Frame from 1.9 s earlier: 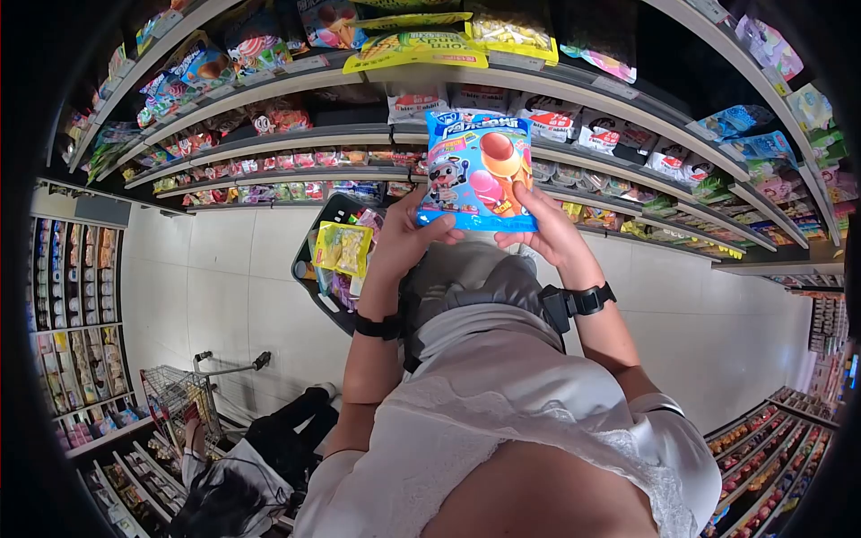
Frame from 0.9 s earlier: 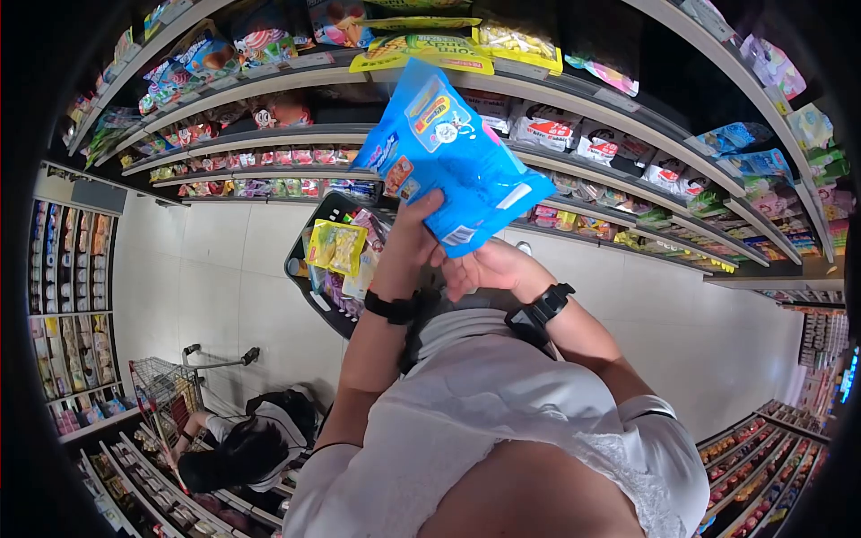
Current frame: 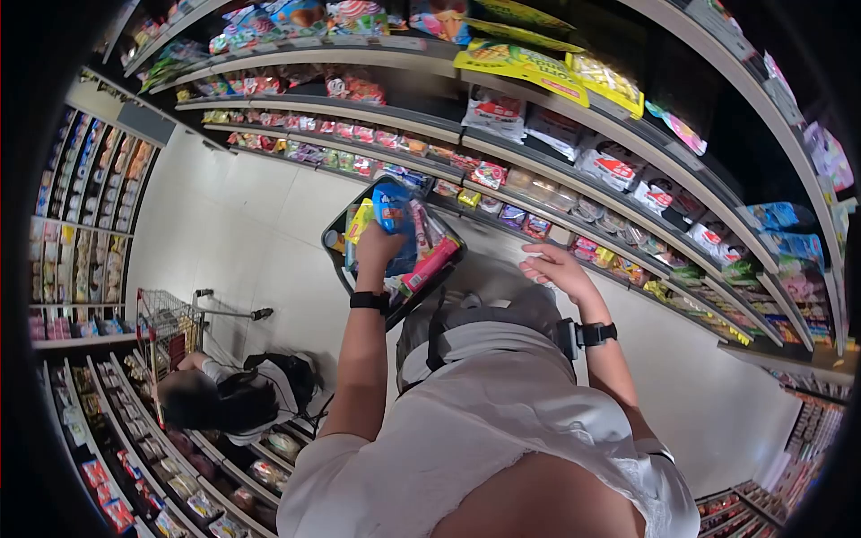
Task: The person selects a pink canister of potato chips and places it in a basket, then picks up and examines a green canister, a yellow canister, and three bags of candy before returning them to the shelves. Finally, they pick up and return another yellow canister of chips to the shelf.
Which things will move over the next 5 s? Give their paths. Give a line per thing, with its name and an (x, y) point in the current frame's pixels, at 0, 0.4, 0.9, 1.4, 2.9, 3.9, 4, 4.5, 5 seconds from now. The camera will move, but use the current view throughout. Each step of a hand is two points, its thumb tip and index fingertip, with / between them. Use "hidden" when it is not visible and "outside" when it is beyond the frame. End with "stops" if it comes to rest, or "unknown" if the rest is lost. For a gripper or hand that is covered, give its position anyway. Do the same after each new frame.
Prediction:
blue ice-cream candy bag: (393, 215) (140, 170) stops
dark wheeled shopping basket: (394, 250) (374, 243) (352, 225) (325, 211) (214, 202) (190, 218) (190, 216) (147, 171) (147, 171)
red and blue strawberry candy bag: hidden hidden hidden hidden (255, 23) (205, 51) (206, 62) (195, 70) (202, 68)
left hand: (407, 239)/(390, 221) (439, 295)/(428, 288) (420, 290)/(399, 297) (412, 262)/(392, 277) (227, 232)/(224, 244) (203, 209)/(199, 218) (205, 208)/(202, 218) (203, 127)/(208, 119) (202, 82)/(211, 66)
right hand: (531, 260)/(524, 251) (523, 264)/(517, 259) (491, 243)/(487, 238) (473, 222)/(471, 223) (269, 71)/(274, 60) (206, 49)/(219, 39) (209, 56)/(221, 46) (199, 64)/(207, 59) (202, 58)/(213, 50)

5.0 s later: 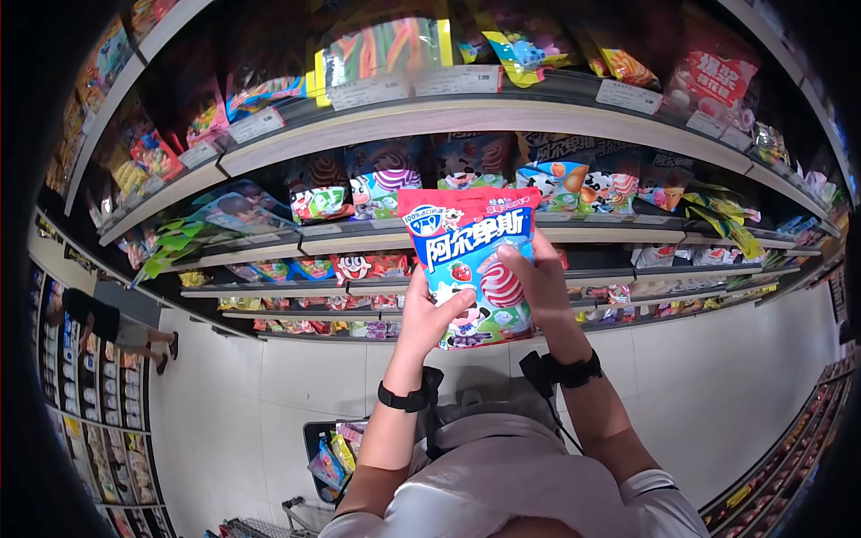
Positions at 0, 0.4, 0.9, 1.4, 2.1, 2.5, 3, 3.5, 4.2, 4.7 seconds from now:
red and blue strawberry candy bag: (474, 266) (476, 252) (435, 237) (456, 236) (482, 228) (509, 260) (484, 284) (486, 296) (477, 306) (474, 302)
left hand: (471, 292)/(449, 256) (468, 273)/(452, 237) (405, 227)/(418, 222) (443, 281)/(432, 244) (475, 313)/(448, 247) (455, 282)/(455, 263) (421, 261)/(436, 252) (416, 229)/(432, 227) (417, 236)/(431, 238) (410, 235)/(425, 234)
right hand: (502, 247)/(499, 232) (530, 218)/(508, 220) (483, 260)/(475, 241) (492, 259)/(489, 233) (520, 242)/(506, 232) (511, 283)/(463, 310) (488, 310)/(459, 340) (483, 316)/(449, 343) (486, 324)/(447, 341) (484, 324)/(443, 337)

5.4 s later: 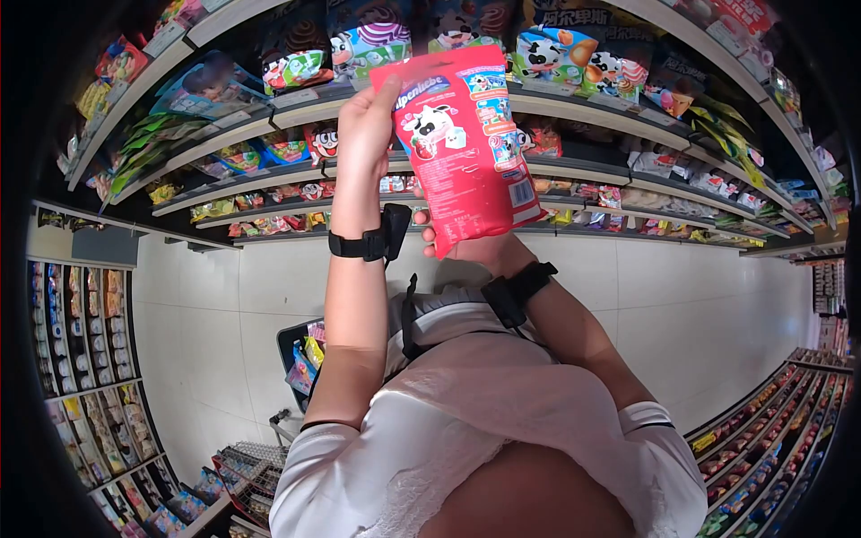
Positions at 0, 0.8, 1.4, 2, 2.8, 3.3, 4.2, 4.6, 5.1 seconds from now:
dark wheeled shopping basket: (301, 363) (301, 363) (301, 363) (301, 363) (292, 365) (277, 368) (183, 358) (153, 340) (145, 302)
red and blue strawberry candy bag: (461, 148) (500, 133) (399, 152) (298, 355) (275, 361) stops
left hand: (393, 78)/(408, 84) (407, 104)/(417, 103) (443, 195)/(420, 160) (317, 353)/(313, 362) (364, 362)/(357, 365) (345, 379)/(338, 378) (226, 351)/(223, 351) (185, 335)/(184, 334) (166, 315)/(164, 320)
right hand: (481, 175)/(418, 192) (516, 159)/(450, 167) (469, 188)/(469, 161) (468, 225)/(465, 227) (458, 260)/(457, 264) (500, 331)/(502, 330) (368, 386)/(383, 388) (256, 350)/(277, 344) (224, 292)/(241, 297)

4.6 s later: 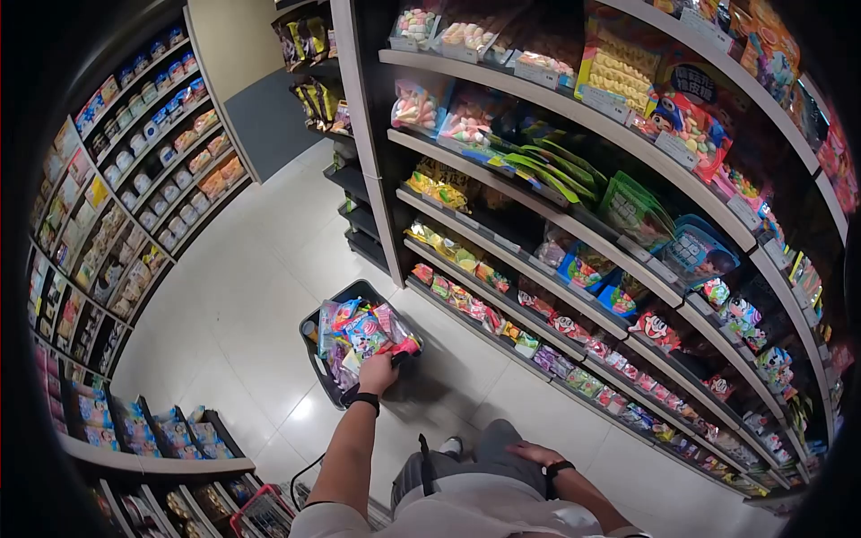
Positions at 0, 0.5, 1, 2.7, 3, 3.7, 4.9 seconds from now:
dark wheeled shopping basket: (359, 342) (352, 269) (347, 242) hidden (346, 235) stops
green candy bag with yellow edge: (500, 161) (500, 161) (500, 161) (534, 154) (533, 166) (527, 164) (518, 144)
lime green gummy bag: (552, 179) (552, 179) (552, 179) hidden hidden hidden (574, 170)
left hand: (397, 366)/(392, 362) (367, 314)/(353, 313) (354, 294)/(340, 295) (564, 136)/(575, 133) (546, 120)/(548, 117) (531, 106)/(535, 105) (535, 143)/(532, 116)
right hand: (507, 448)/(511, 447) (489, 367)/(489, 379) (472, 340)/(475, 351) (602, 143)/(615, 140) unknown

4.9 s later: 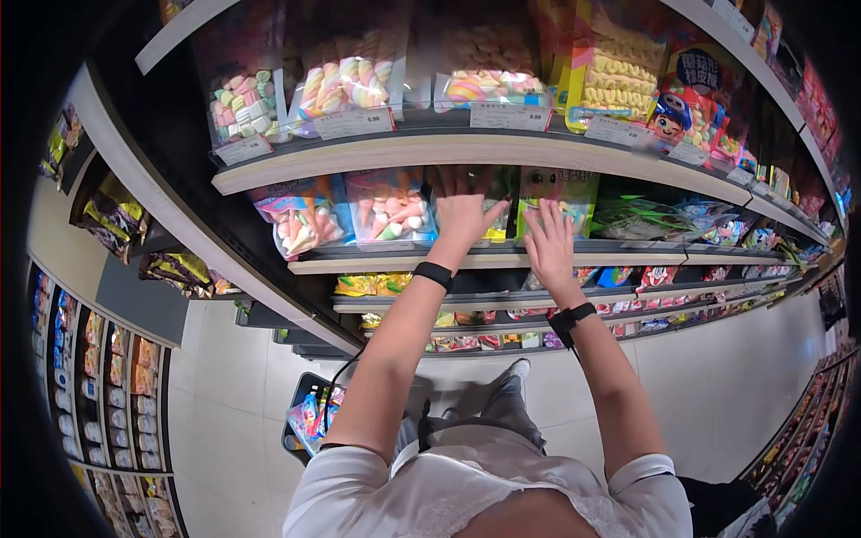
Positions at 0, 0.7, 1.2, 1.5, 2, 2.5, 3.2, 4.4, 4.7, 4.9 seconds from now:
clear Huali marshmallow bag: (491, 74) (491, 74) (487, 61) (488, 62) (485, 61) (474, 57) (494, 48) (485, 40) (501, 37) (504, 39)
left hand: (508, 199)/(486, 163) (464, 56)/(436, 66) (487, 23)/(467, 24) outside outside outside/(435, 2) (462, 43)/(470, 44) (472, 45)/(399, 21) (487, 75)/(434, 46) (499, 90)/(433, 36)
right hand: (527, 238)/(528, 213) (529, 252)/(528, 229) stops

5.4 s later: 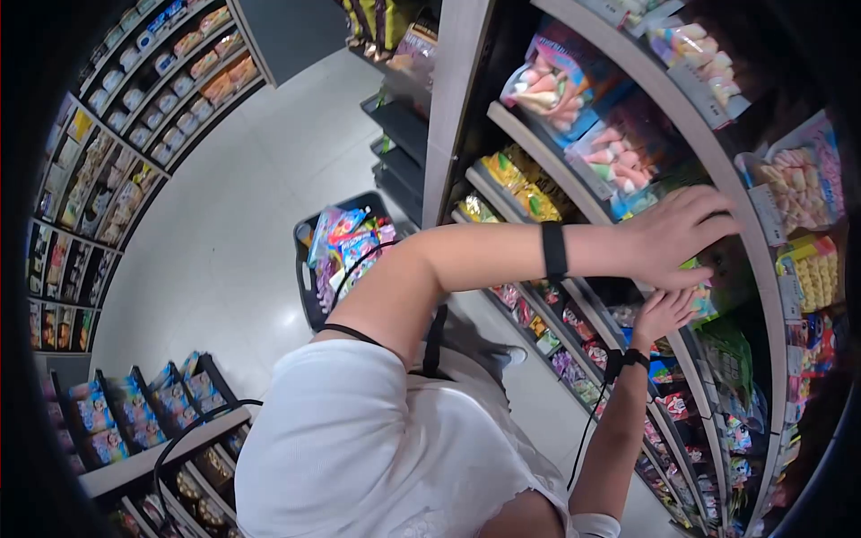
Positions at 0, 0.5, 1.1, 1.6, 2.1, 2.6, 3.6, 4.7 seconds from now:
dark wheeled shopping basket: (344, 258) (344, 258) (355, 262) (354, 256) (354, 256) (351, 244) (375, 265) (388, 333)
red and blue strawberry candy bag: (358, 253) (358, 253) (358, 253) (358, 253) (346, 256) (335, 252) stops
left hand: (704, 275)/(736, 229) (373, 306)/(360, 312) (377, 303)/(367, 319) (406, 271)/(397, 269) (380, 293)/(367, 279) (384, 296)/(376, 317) (383, 321)/(375, 317) (380, 345)/(370, 344)
right hand: (666, 289)/(682, 276) (660, 283)/(676, 270) (661, 284)/(676, 272) (660, 283)/(675, 270) (659, 282)/(676, 270) (659, 283)/(675, 272) (498, 438)/(498, 436) outside

